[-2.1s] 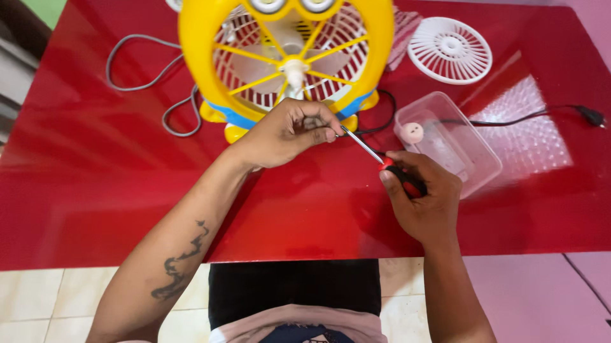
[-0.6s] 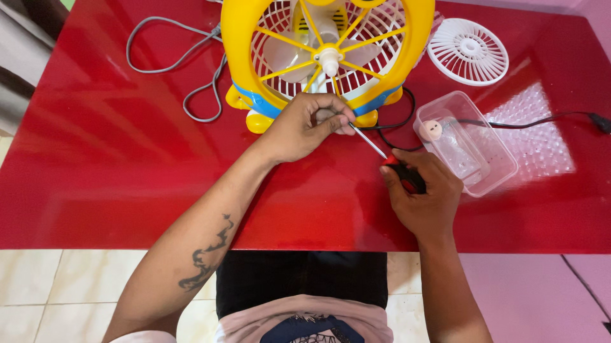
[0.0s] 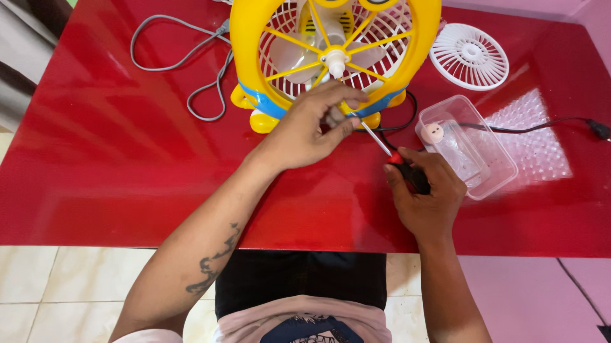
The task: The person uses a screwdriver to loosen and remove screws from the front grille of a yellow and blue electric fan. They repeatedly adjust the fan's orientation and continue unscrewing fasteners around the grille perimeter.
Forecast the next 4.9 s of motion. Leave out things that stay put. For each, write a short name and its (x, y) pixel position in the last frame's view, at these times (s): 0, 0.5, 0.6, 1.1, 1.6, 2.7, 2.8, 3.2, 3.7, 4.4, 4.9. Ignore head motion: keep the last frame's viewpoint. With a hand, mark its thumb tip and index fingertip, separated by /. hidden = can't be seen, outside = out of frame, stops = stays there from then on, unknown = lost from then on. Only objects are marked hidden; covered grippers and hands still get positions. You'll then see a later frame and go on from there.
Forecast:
red and black screwdriver: (395, 159) (396, 147) (393, 143) (387, 134) (382, 132) (385, 117) (393, 118) (386, 143) (365, 163) (370, 166) (370, 164)
small metal screw: (357, 116) (365, 95) (362, 90) (357, 73) (354, 71) hidden hidden hidden hidden (316, 137) (319, 136)
left hand: (351, 121)/(358, 105) (338, 86)/(296, 59) (337, 82)/(305, 52) (342, 87)/(320, 68) (344, 85)/(319, 69) (346, 89)/(319, 76) (343, 89)/(320, 71) (291, 149)/(296, 136) (302, 151)/(307, 141) (311, 138)/(314, 127) (316, 141)/(318, 125)
right hand: (388, 166)/(404, 151) (396, 158)/(408, 140) (392, 154)/(405, 136) (384, 146)/(399, 129) (379, 144)/(393, 125) (385, 129)/(397, 116) (393, 128)/(405, 117) (388, 151)/(399, 137) (366, 169)/(376, 155) (371, 174)/(381, 163) (370, 173)/(382, 158)

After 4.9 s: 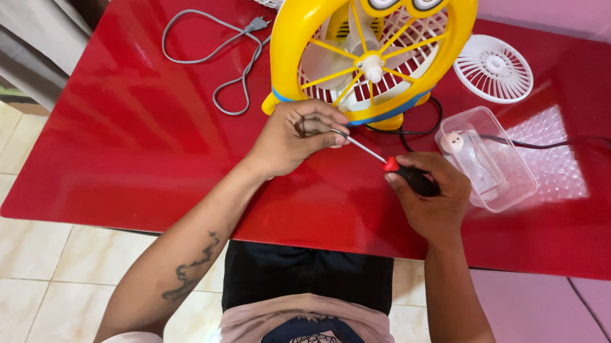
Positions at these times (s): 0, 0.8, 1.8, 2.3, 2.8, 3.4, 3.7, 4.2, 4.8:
red and black screwdriver: (390, 165) (412, 130) (410, 125) (405, 129) (410, 124) (410, 121) (408, 122) (417, 120) (407, 125)
small metal screw: (341, 133) (379, 70) (384, 63) (380, 70) hidden hidden hidden hidden hidden
left hand: (337, 138)/(342, 122) (375, 88)/(355, 49) (375, 84)/(357, 50) (376, 83)/(357, 48) (378, 84)/(358, 49) (380, 83)/(353, 50) (376, 84)/(352, 52) (379, 83)/(355, 52) (382, 83)/(355, 50)
right hand: (389, 174)/(404, 160) (409, 142)/(421, 134) (405, 136)/(416, 130) (402, 138)/(412, 134) (408, 136)/(419, 126) (413, 138)/(427, 131) (425, 134)/(435, 127) (420, 138)/(437, 129) (392, 146)/(425, 131)

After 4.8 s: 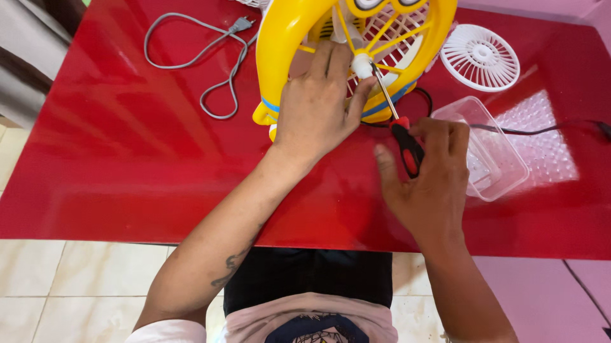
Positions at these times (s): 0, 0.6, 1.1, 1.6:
red and black screwdriver: (399, 123) (403, 114) (410, 108) (405, 112)
right hand: (386, 145)/(417, 128) (407, 123)/(420, 131) (410, 117)/(432, 114) (412, 132)/(430, 128)

